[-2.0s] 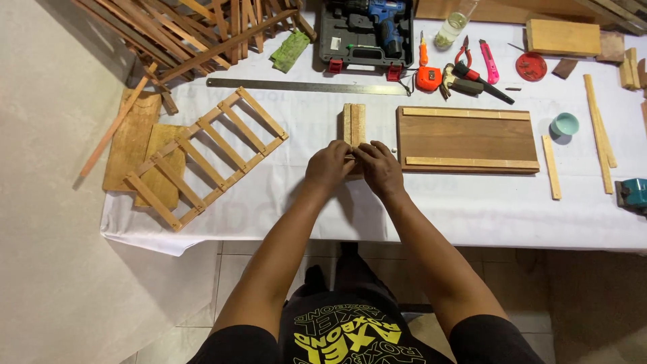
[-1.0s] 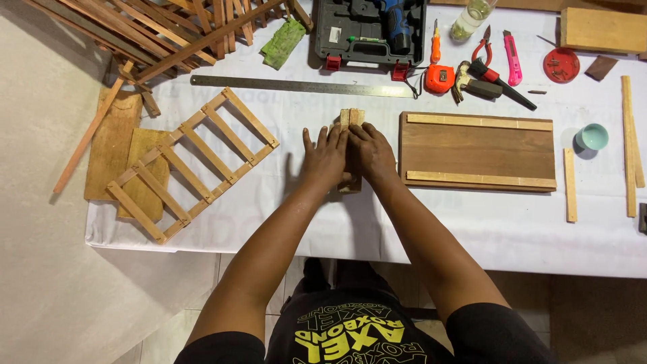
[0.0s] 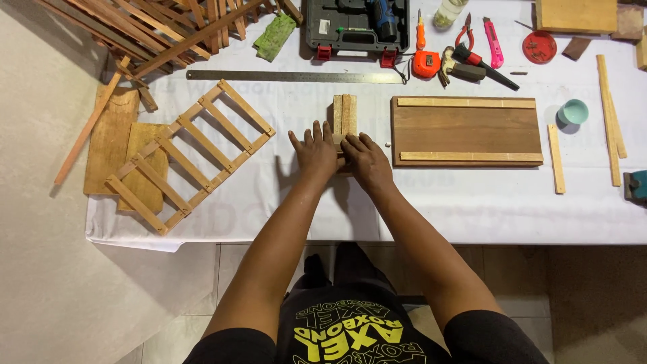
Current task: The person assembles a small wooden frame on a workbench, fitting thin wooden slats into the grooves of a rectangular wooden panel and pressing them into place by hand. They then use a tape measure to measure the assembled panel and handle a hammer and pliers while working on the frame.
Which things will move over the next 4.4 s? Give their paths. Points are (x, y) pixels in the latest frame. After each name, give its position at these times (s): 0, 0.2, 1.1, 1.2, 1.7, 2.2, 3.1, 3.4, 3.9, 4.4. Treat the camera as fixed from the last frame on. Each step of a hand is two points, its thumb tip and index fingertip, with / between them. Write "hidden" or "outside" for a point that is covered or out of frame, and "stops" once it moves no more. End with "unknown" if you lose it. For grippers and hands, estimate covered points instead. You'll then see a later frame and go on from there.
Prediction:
small brown sanding block: (341, 141) (337, 127) (337, 144) (336, 144) (333, 113) (333, 125) (333, 104) (334, 112) (338, 145) (333, 105)
short pale wooden slat: (346, 116) (346, 111) (344, 120) (343, 120) (343, 130) (343, 135) (340, 130) (341, 133) (346, 122) (340, 133)
left hand: (343, 162)/(324, 121) (345, 163)/(319, 123) (343, 162)/(313, 126) (343, 163)/(314, 128) (348, 163)/(314, 126) (345, 163)/(314, 131) stops
right hand: (348, 159)/(343, 139) (351, 140)/(344, 122) (344, 163)/(343, 140) (346, 165)/(343, 142) (352, 124)/(340, 103) (350, 136)/(340, 115) (348, 112)/(337, 94) (349, 121)/(339, 101) (348, 164)/(345, 142) (351, 114)/(339, 95)

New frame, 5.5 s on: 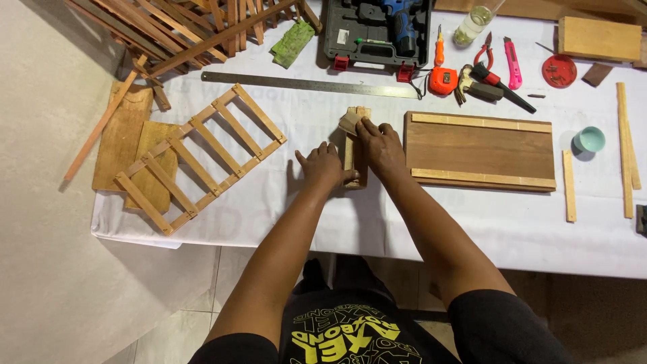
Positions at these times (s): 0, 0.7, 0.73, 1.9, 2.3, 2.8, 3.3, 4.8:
small brown sanding block: (350, 123) (354, 155) (353, 157) hidden (298, 199) stops
short pale wooden slat: (357, 150) (366, 141) (365, 140) (373, 168) (360, 160) (371, 147) (387, 136) (538, 158)
left hand: (358, 177)/(329, 146) (359, 180)/(335, 136) (359, 181)/(338, 137) (311, 205)/(312, 193) (352, 187)/(348, 167) (364, 171)/(355, 161) (386, 156)/(383, 145) (555, 172)/(554, 155)
right hand: (369, 141)/(358, 121) (362, 184)/(361, 158) (365, 183)/(360, 160) (325, 225)/(314, 202) (354, 195)/(354, 173) (378, 176)/(369, 159) (391, 149)/(388, 139) (573, 167)/(572, 166)

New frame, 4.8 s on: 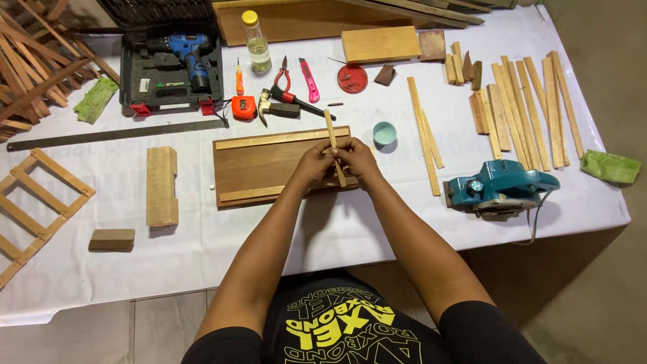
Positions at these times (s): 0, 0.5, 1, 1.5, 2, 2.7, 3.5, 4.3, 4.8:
short pale wooden slat: (335, 148) (382, 165) (385, 160) (381, 173) (389, 172) stops
long pale notched wooden strip: (283, 189) (283, 189) (283, 189) (283, 189) (299, 185) (292, 188) stops
left hand: (334, 157)/(337, 142) (380, 166)/(380, 149) (382, 174)/(384, 162) (367, 165)/(367, 150) (286, 181)/(282, 160) (248, 199)/(249, 190) (241, 138)/(244, 125) (241, 131)/(245, 122) (254, 132)/(252, 119)
right hand: (332, 150)/(337, 149) (383, 164)/(388, 159) (389, 169)/(393, 163) (371, 159)/(375, 152) (286, 172)/(289, 164) (259, 197)/(260, 191) (265, 129)/(263, 122) (266, 123)/(266, 119) (269, 124)/(268, 116)

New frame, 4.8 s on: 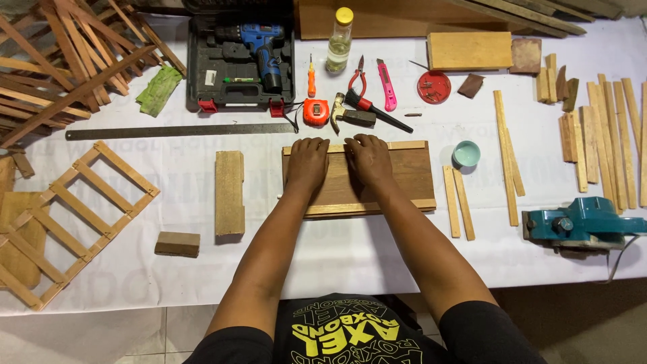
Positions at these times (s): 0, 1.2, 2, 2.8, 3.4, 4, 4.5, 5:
short pale wooden slat: (451, 201) (435, 202) (430, 177) (339, 181) (296, 179) (292, 179) (292, 180) (296, 190)
left hand: (327, 154)/(326, 140) (442, 210)/(439, 204) (437, 178)/(433, 162) (338, 178)/(334, 168) (289, 170)/(283, 164) (283, 169)/(279, 163) (286, 161)/(277, 150) (318, 123)/(316, 98)
right hand: (347, 150)/(347, 140) (447, 211)/(450, 205) (448, 185)/(446, 174) (345, 180)/(346, 172) (292, 173)/(298, 167) (287, 172)/(292, 165) (289, 165)/(297, 160) (322, 118)/(326, 102)

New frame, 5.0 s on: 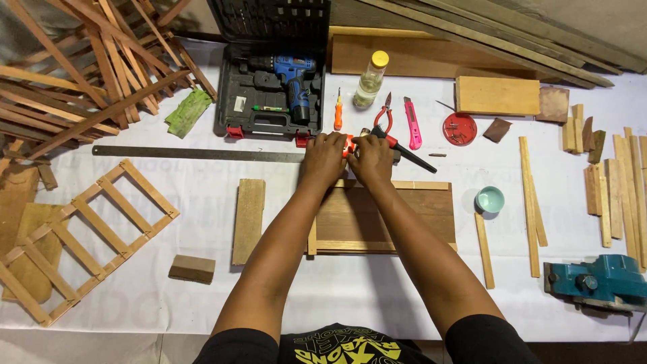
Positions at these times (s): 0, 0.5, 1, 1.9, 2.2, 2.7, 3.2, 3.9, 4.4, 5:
orange tape measure: (348, 146) (358, 140) (335, 151) (311, 204) (317, 210) (311, 264) (324, 268) (327, 273) (325, 274) (320, 273)
left hand: (344, 161)/(344, 136) (349, 147)/(357, 126) (344, 166)/(335, 139) (325, 218)/(317, 208) (332, 222)/(319, 213) (325, 270)/(314, 268) (337, 273)/(320, 267) (339, 270)/(323, 265) (337, 269)/(323, 265) (332, 267)/(318, 262)
right hand: (349, 156)/(353, 140) (358, 144)/(363, 132) (348, 141)/(342, 144) (322, 204)/(321, 205) (326, 208)/(324, 211) (328, 189)/(331, 195) (329, 183)/(332, 188) (326, 179)/(329, 186) (325, 179)/(328, 183) (320, 198)/(320, 202)

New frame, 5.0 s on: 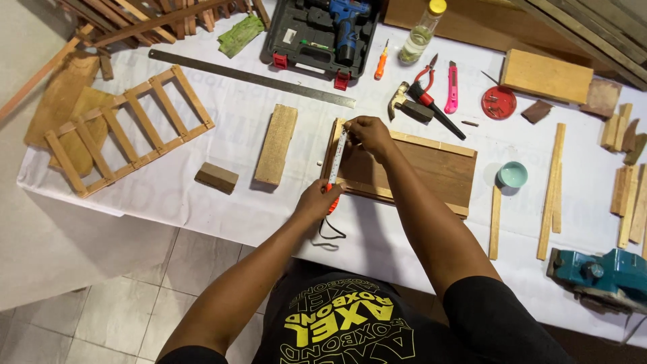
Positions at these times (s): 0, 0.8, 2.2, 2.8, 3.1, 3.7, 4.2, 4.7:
orange tape measure: (331, 198) (372, 102) (376, 83) stops
left hand: (345, 186)/(331, 186) (371, 119)/(375, 81) (351, 91)/(346, 84) (348, 114)/(341, 107) (348, 113)/(342, 108) (348, 116)/(342, 112) (341, 112)/(335, 104) (345, 113)/(341, 108)
right hand: (346, 123)/(345, 129) (379, 98)/(377, 93) (363, 108)/(365, 97) (352, 112)/(352, 102) stops

